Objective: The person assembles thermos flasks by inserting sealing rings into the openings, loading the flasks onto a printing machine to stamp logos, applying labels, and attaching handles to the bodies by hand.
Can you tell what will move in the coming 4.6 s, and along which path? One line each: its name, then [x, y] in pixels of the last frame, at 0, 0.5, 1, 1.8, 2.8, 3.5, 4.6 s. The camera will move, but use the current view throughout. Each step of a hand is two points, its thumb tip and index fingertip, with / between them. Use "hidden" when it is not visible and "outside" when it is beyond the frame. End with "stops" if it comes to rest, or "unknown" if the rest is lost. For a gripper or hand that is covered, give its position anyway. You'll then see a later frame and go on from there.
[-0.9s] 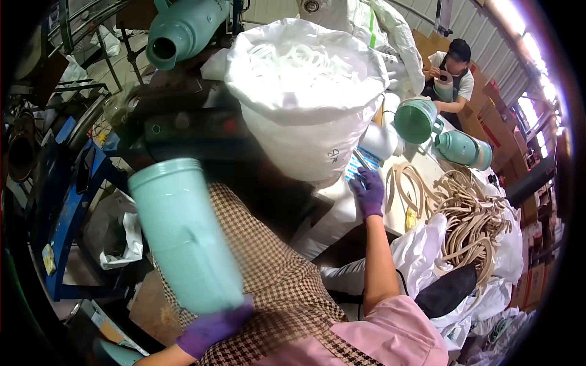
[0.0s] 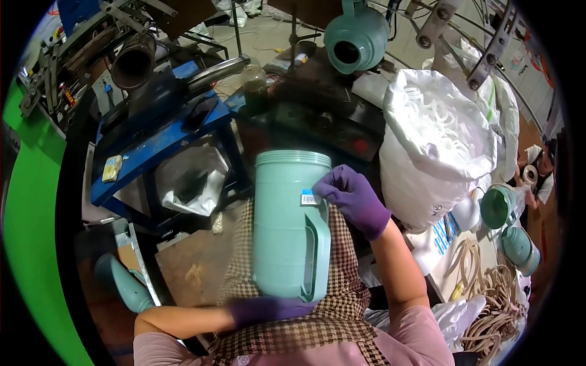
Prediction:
mint green thermos flask: [291, 227] [258, 231] [107, 107] [139, 59] stops
mint green thermos flask: [356, 38] [356, 38] [356, 38] [356, 38] [344, 52] [287, 244] [274, 244]
small blue and white label: [309, 198] [290, 173] hidden hidden hidden hidden hidden
beige curved plastic handle: hidden hidden hidden hidden hidden [473, 257] [273, 127]
left hand: [293, 307]/[317, 303] [251, 308]/[226, 255] [106, 159]/[87, 143] [338, 91]/[365, 52] [328, 105]/[343, 78] [300, 161]/[297, 160] [220, 163]/[259, 159]
right hand: [316, 192]/[319, 189] [298, 149]/[302, 143] [271, 185]/[268, 179] [247, 198]/[242, 195] [265, 199]/[256, 191] [477, 254]/[482, 254] [308, 156]/[292, 156]

